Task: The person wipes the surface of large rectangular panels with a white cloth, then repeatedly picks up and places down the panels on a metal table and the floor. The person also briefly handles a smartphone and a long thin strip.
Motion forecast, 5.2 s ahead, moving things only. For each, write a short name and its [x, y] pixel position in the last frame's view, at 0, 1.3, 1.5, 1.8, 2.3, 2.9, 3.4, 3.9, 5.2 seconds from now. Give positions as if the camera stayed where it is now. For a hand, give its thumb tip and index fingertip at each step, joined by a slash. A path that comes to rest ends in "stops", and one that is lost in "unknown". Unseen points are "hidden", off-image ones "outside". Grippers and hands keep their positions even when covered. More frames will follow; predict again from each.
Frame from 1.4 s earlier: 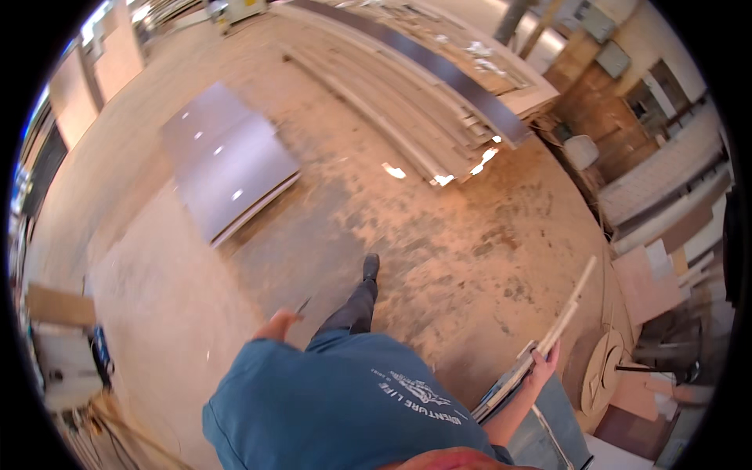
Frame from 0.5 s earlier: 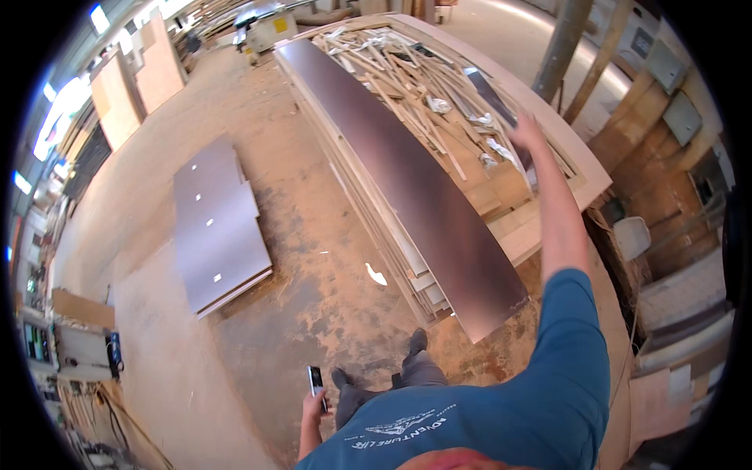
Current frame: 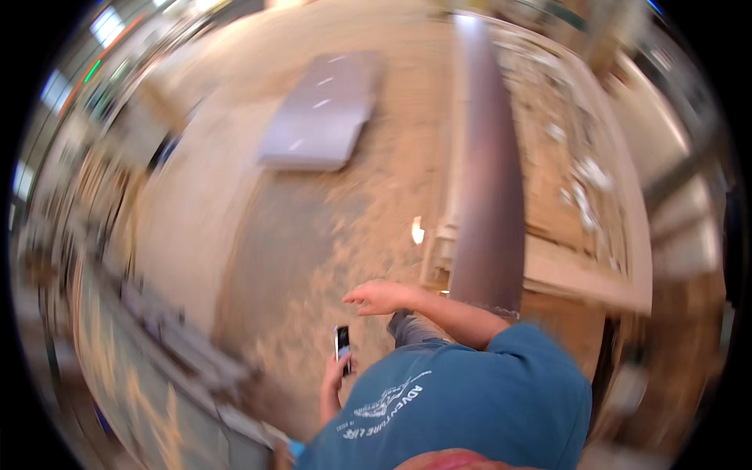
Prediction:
long thin wood strip: hidden outside outside outside outside outside outside [524, 468] hidden
left hand: [350, 354]/[349, 354] outside outside outside outside outside outside outside outside
right hand: [362, 313]/[349, 301] outside outside outside outside outside outside outside outside

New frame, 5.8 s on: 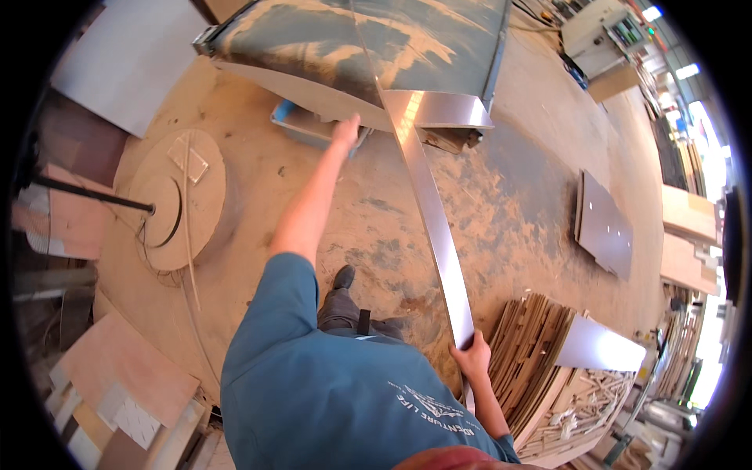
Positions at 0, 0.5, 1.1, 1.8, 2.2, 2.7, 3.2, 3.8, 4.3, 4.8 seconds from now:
L-shaped brown panel offcut: [432, 217] [435, 277] [467, 388] [517, 458] [565, 451] [610, 417] hidden hidden hidden hidden
thin pale wood strip: [365, 49] [429, 46] [582, 181] [629, 275] [602, 292] [479, 191] stops
short wood scrap: hidden hidden hidden hidden [514, 219] [419, 298] [376, 317] [480, 189] [487, 145] [466, 112]
left hand: [357, 116]/[358, 132] [400, 94]/[411, 109] [536, 145]/[538, 165] [573, 207]/[557, 213] [520, 221]/[504, 223] [426, 298]/[415, 308] [389, 324]/[385, 331] [477, 200]/[475, 202] [487, 149]/[482, 149] [467, 117]/[462, 115]
right hand: [451, 346]/[469, 339] [421, 441]/[444, 431] [379, 460]/[398, 462] [437, 465]/outside [516, 448]/[510, 454] [616, 365]/[618, 361] [519, 335]/[514, 321] [530, 252]/[528, 251] [532, 184]/[531, 186] [489, 158]/[489, 162]

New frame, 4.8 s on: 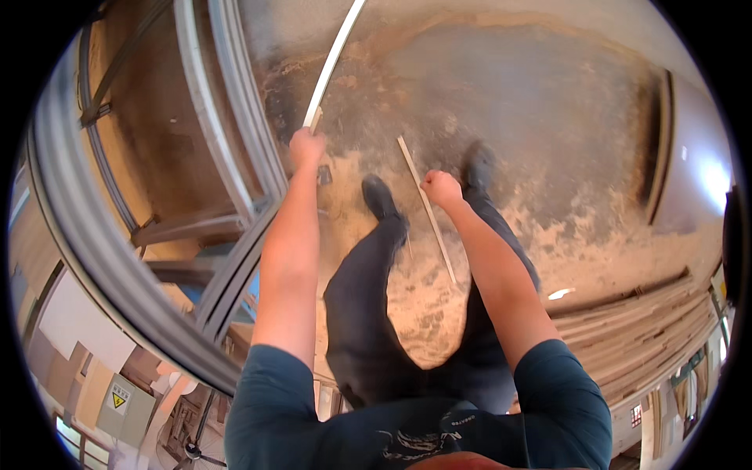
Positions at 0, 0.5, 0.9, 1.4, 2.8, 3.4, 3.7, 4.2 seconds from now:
thin pale wood strip: [428, 209] [430, 194] [498, 157] [511, 411] [584, 250] [577, 287] [594, 359] [599, 465]
narrow glossy laminated strip: [334, 53] [352, 68] [394, 110] [527, 385] [555, 270] [546, 266] [572, 315] [617, 457]
short wood scrap: [316, 119] [335, 95] hidden hidden hidden hidden hidden hidden
left hand: [324, 136]/[316, 137] [343, 106]/[334, 103] [378, 139]/[392, 144] [482, 365]/[488, 350] [503, 297]/[502, 292] [505, 288]/[498, 285] [530, 322]/[520, 323] [533, 452]/[545, 441]
right hand: [422, 191]/[430, 190] [413, 157]/[420, 158] [505, 157]/[500, 151] [471, 452]/[474, 443] [525, 282]/[525, 282] [516, 291]/[517, 285] [512, 360]/[526, 344] [535, 457]/[546, 447]

